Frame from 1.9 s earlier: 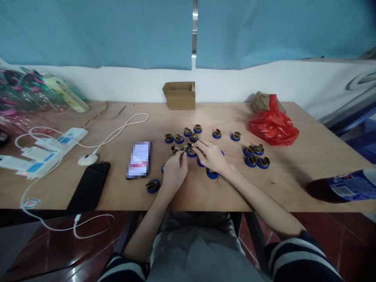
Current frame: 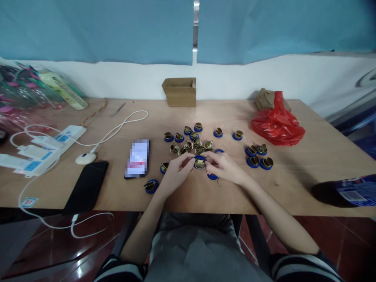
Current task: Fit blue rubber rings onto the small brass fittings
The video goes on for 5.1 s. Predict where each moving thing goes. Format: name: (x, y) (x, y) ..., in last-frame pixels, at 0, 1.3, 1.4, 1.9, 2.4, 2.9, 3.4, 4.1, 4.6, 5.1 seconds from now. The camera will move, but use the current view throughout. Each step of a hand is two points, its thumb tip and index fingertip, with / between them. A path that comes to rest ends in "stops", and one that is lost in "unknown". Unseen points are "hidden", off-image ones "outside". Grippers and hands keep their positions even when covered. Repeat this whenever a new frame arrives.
blue rubber ring: hidden hidden hidden hidden hidden (225, 172) (221, 162) stops
left hand: (195, 160)/(199, 161) (196, 164)/(199, 153) (196, 164)/(199, 152) (202, 168)/(200, 153) (205, 171)/(198, 158) (203, 171)/(200, 157) (204, 172)/(202, 158) stops
right hand: (204, 164)/(198, 162) (205, 162)/(201, 151) (205, 163)/(200, 151) (203, 161)/(201, 149) (201, 163)/(202, 155) (227, 179)/(228, 182) (227, 179)/(225, 175) (225, 176)/(226, 177) (225, 175)/(227, 175) (225, 176)/(230, 177)

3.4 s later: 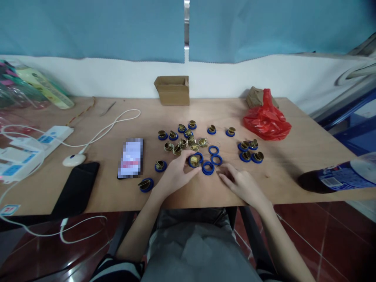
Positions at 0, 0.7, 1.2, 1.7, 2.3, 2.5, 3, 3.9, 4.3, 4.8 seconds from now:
right hand: (221, 173)/(219, 170) (219, 171)/(220, 172) (219, 171)/(221, 170) (219, 171)/(224, 172) (218, 163)/(225, 171) (214, 153)/(218, 162) (201, 152)/(202, 160) (196, 160)/(198, 162) (193, 165)/(195, 166) (193, 162)/(195, 162)

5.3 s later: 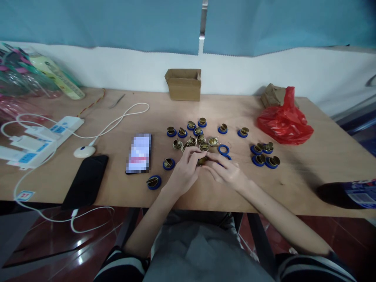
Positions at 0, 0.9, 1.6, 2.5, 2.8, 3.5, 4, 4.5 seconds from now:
small brass fitting: (201, 160) (202, 161) (206, 162) (206, 163) (209, 159) (203, 165) (193, 161) (194, 154)
left hand: (196, 162)/(206, 154) (199, 161)/(206, 154) (204, 164)/(209, 156) (209, 166)/(211, 153) (211, 167)/(208, 152) (207, 167)/(207, 156) (196, 163)/(192, 159) (193, 160)/(193, 149)
right hand: (206, 167)/(203, 166) (206, 166)/(202, 163) (205, 163)/(211, 156) (207, 159)/(210, 152) (207, 156)/(210, 156) (213, 151)/(213, 151) (214, 152)/(215, 151) (210, 157)/(209, 156)

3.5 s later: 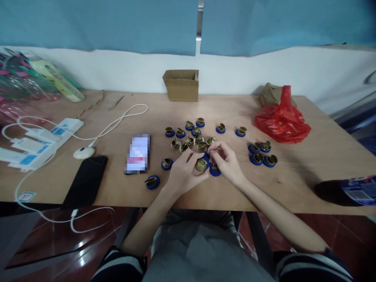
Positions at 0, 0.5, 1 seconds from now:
blue rubber ring: (202, 164) (192, 161) (192, 156)
small brass fitting: (201, 164) (191, 160) (192, 154)
left hand: (205, 166)/(204, 156) (194, 163)/(190, 158) (191, 160)/(191, 149)

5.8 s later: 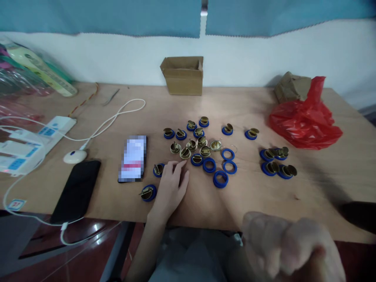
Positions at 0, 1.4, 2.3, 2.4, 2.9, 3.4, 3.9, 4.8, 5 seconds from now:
blue rubber ring: (230, 167) (235, 186) (207, 167) (207, 167) (205, 165) (206, 168) (205, 169) (208, 162) (205, 165)
small brass fitting: (185, 154) (184, 154) (207, 167) (207, 167) (206, 168) (206, 169) (205, 171) (208, 167) (206, 165)
left hand: (186, 172)/(187, 162) (186, 157)/(184, 152) (209, 178)/(211, 162) (207, 175)/(211, 161) (202, 166)/(205, 155) (201, 168)/(204, 161) (202, 170)/(205, 164) (205, 169)/(205, 159) (205, 169)/(205, 155)
right hand: (315, 226)/(284, 252) (217, 170)/(220, 171) (212, 163)/(214, 161) (212, 164)/(215, 161) (213, 163)/(209, 160) (211, 166)/(205, 164) (212, 166)/(208, 169) (214, 163)/(209, 163) (213, 166)/(207, 160)

